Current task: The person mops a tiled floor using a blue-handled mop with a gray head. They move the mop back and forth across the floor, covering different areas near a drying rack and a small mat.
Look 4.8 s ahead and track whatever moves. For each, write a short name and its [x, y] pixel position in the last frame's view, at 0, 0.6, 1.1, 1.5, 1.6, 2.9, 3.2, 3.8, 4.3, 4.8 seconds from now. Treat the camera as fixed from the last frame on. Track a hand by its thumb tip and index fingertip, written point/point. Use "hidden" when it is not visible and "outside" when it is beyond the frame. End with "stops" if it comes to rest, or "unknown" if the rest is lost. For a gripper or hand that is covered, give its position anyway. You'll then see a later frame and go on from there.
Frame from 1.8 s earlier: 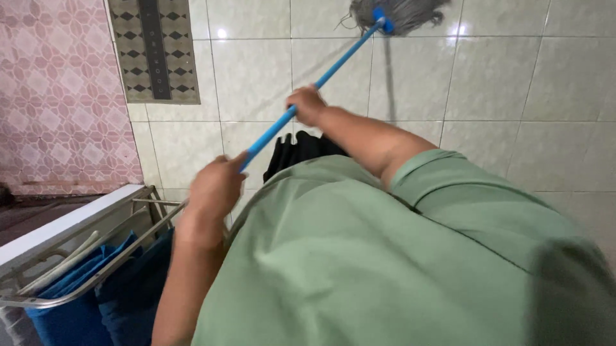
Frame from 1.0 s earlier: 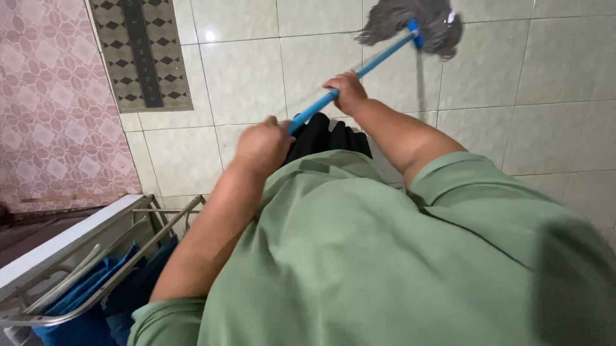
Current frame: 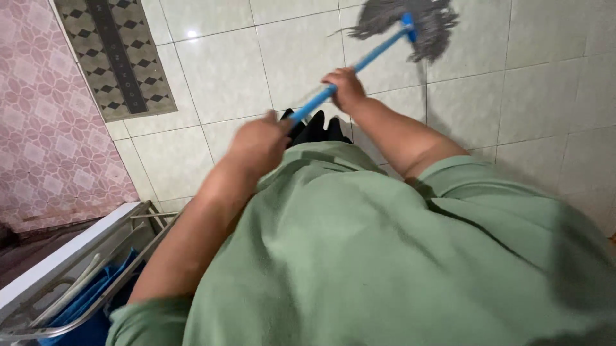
blue-handled mop with gray head: [365, 62] [241, 99] [281, 52] [236, 129] [231, 130] [179, 97] [173, 90] [183, 135] [215, 47] [215, 132]
left hand: [284, 142]/[285, 128] [149, 236]/[144, 209] [248, 181]/[245, 153] [222, 298]/[213, 264] [220, 297]/[210, 265] [219, 215]/[208, 201] [212, 214]/[200, 190] [179, 270]/[168, 248] [199, 180]/[196, 154] [125, 260]/[120, 231]
right hand: [330, 88]/[319, 85] [218, 137]/[209, 142] [269, 96]/[273, 98] [242, 183]/[243, 187] [242, 185]/[240, 190] [225, 137]/[223, 140] [220, 124]/[220, 128] [205, 169]/[202, 175] [230, 90]/[224, 95] [198, 166]/[188, 171]

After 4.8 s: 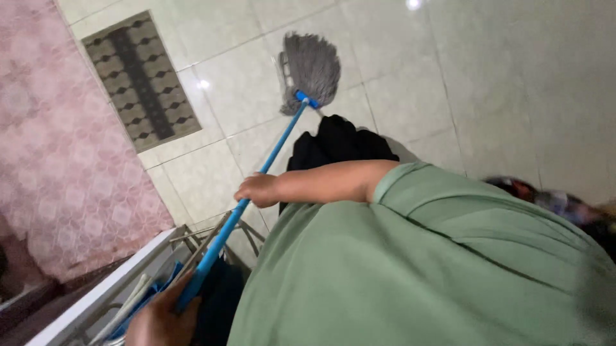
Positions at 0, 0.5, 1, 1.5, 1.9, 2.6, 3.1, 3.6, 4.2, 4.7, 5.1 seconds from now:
blue-handled mop with gray head: [272, 157] [370, 105] [356, 125] [376, 128] [431, 119] [433, 131] [385, 139] [344, 143] [376, 108] [370, 88] [412, 26]
left hand: [201, 299]/[193, 267] [308, 184]/[311, 163] [273, 213]/[275, 191] [304, 177]/[297, 165] [357, 177]/[357, 157] [370, 154]/[371, 139] [307, 208]/[306, 189] [277, 237]/[271, 223] [319, 200]/[315, 180] [313, 165]/[314, 150] [359, 85]/[368, 64]
right hand: [254, 194]/[244, 200] [336, 132]/[333, 132] [316, 153]/[308, 151] [327, 143]/[324, 146] [382, 136]/[380, 135] [382, 137]/[376, 135] [332, 165]/[328, 159] [307, 176]/[301, 177] [339, 139]/[334, 138] [332, 111]/[325, 110] [377, 65]/[376, 47]

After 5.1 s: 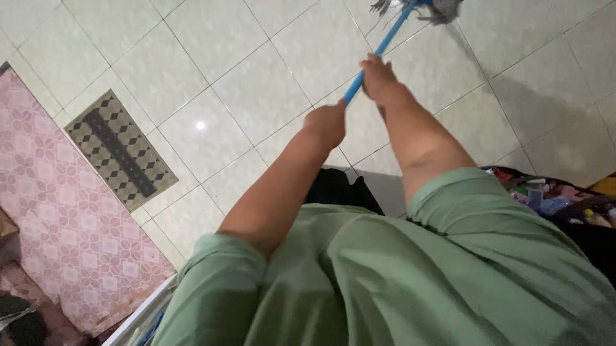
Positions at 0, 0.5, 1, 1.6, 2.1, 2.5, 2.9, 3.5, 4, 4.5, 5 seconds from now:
blue-handled mop with gray head: [384, 45] [312, 128] [379, 53] [338, 137] [421, 58] [298, 158] [301, 120] [359, 82] [441, 146] [393, 91] [376, 73]
left hand: [333, 125]/[340, 99] [234, 235]/[238, 211] [344, 152]/[345, 126] [252, 248]/[268, 216] [348, 138]/[357, 114] [222, 291]/[227, 259] [275, 235]/[271, 210] [343, 137]/[348, 135] [491, 147]/[484, 146] [438, 86]/[434, 86] [424, 75]/[418, 77]
right hand: [361, 84]/[357, 66] [280, 163]/[276, 164] [358, 98]/[355, 92] [308, 171]/[301, 173] [383, 98]/[382, 91] [271, 203]/[269, 205] [286, 157]/[284, 159] [342, 125]/[355, 121] [580, 208]/[577, 209] [539, 112]/[523, 123] [499, 85]/[494, 87]

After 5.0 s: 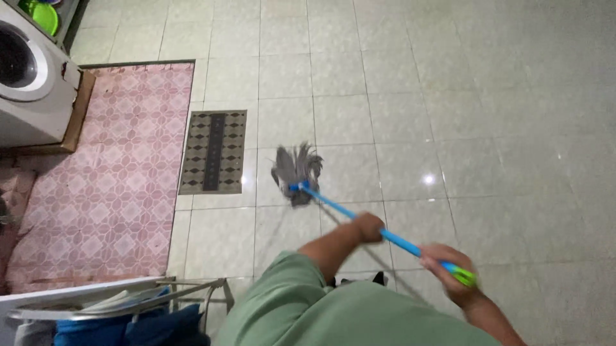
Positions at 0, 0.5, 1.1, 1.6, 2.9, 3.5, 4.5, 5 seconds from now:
blue-handled mop with gray head: [347, 213] [315, 217] [299, 224] [208, 238] [263, 223] [264, 205] [284, 216] [346, 218]
left hand: [381, 238]/[376, 238] [357, 230]/[353, 231] [356, 225]/[351, 232] [262, 231]/[262, 232] [309, 243]/[307, 240] [300, 223]/[299, 220] [323, 240]/[316, 238] [373, 258]/[370, 257]
right hand: [423, 260]/[420, 261] [415, 226]/[417, 244] [390, 211]/[398, 229] [260, 239]/[268, 251] [319, 273]/[323, 280] [313, 244]/[315, 248] [334, 265]/[330, 264] [360, 277]/[365, 297]

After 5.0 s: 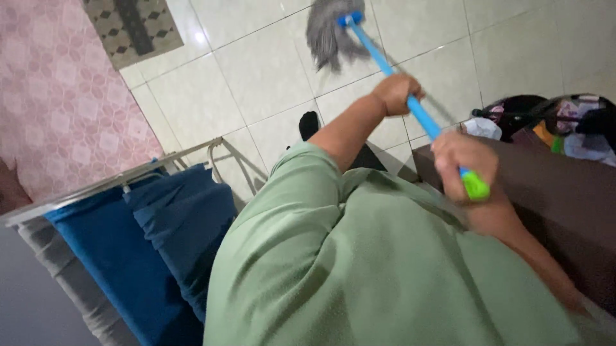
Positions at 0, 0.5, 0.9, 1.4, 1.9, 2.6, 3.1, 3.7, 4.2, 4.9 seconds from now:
blue-handled mop with gray head: [383, 65] [389, 108] [375, 65] [408, 131] [389, 80] [440, 145] [441, 97] [434, 117] [427, 109] [417, 154]
left hand: [417, 103]/[413, 104] [418, 146]/[419, 146] [392, 110]/[389, 106] [420, 174]/[415, 170] [403, 123]/[398, 120] [445, 197]/[449, 194] [429, 145]/[430, 145] [446, 162]/[443, 157] [430, 131]/[428, 122] [445, 152]/[448, 149]
right hand: [438, 157]/[445, 177] [488, 193]/[489, 207] [411, 167]/[409, 168] [497, 246]/[497, 253] [432, 188]/[432, 188] [546, 261]/[546, 278] [483, 186]/[474, 196] [558, 212]/[551, 223] [531, 208]/[526, 212] [559, 260]/[553, 249]

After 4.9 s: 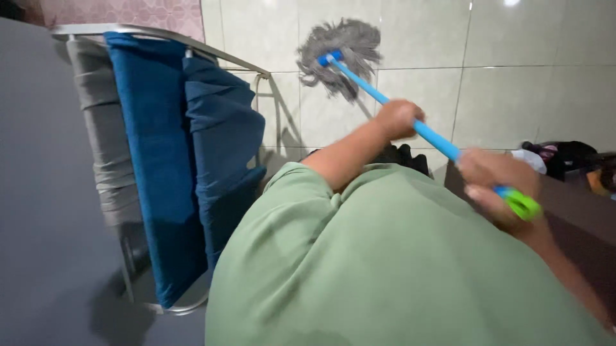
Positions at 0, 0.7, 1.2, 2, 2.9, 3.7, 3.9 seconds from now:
blue-handled mop with gray head: [379, 97] [353, 115] [312, 47] [359, 133] [441, 198] [436, 157] [456, 213]
left hand: [412, 127]/[416, 125] [402, 139]/[397, 139] [356, 76]/[357, 78] [402, 172]/[398, 168] [457, 235]/[455, 233] [438, 197]/[432, 189] [459, 253]/[459, 255]
right hand: [468, 186]/[467, 182] [454, 203]/[457, 208] [365, 133]/[377, 141] [441, 233]/[445, 242] [524, 325]/[527, 338] [477, 257]/[474, 258] [531, 325]/[531, 343]

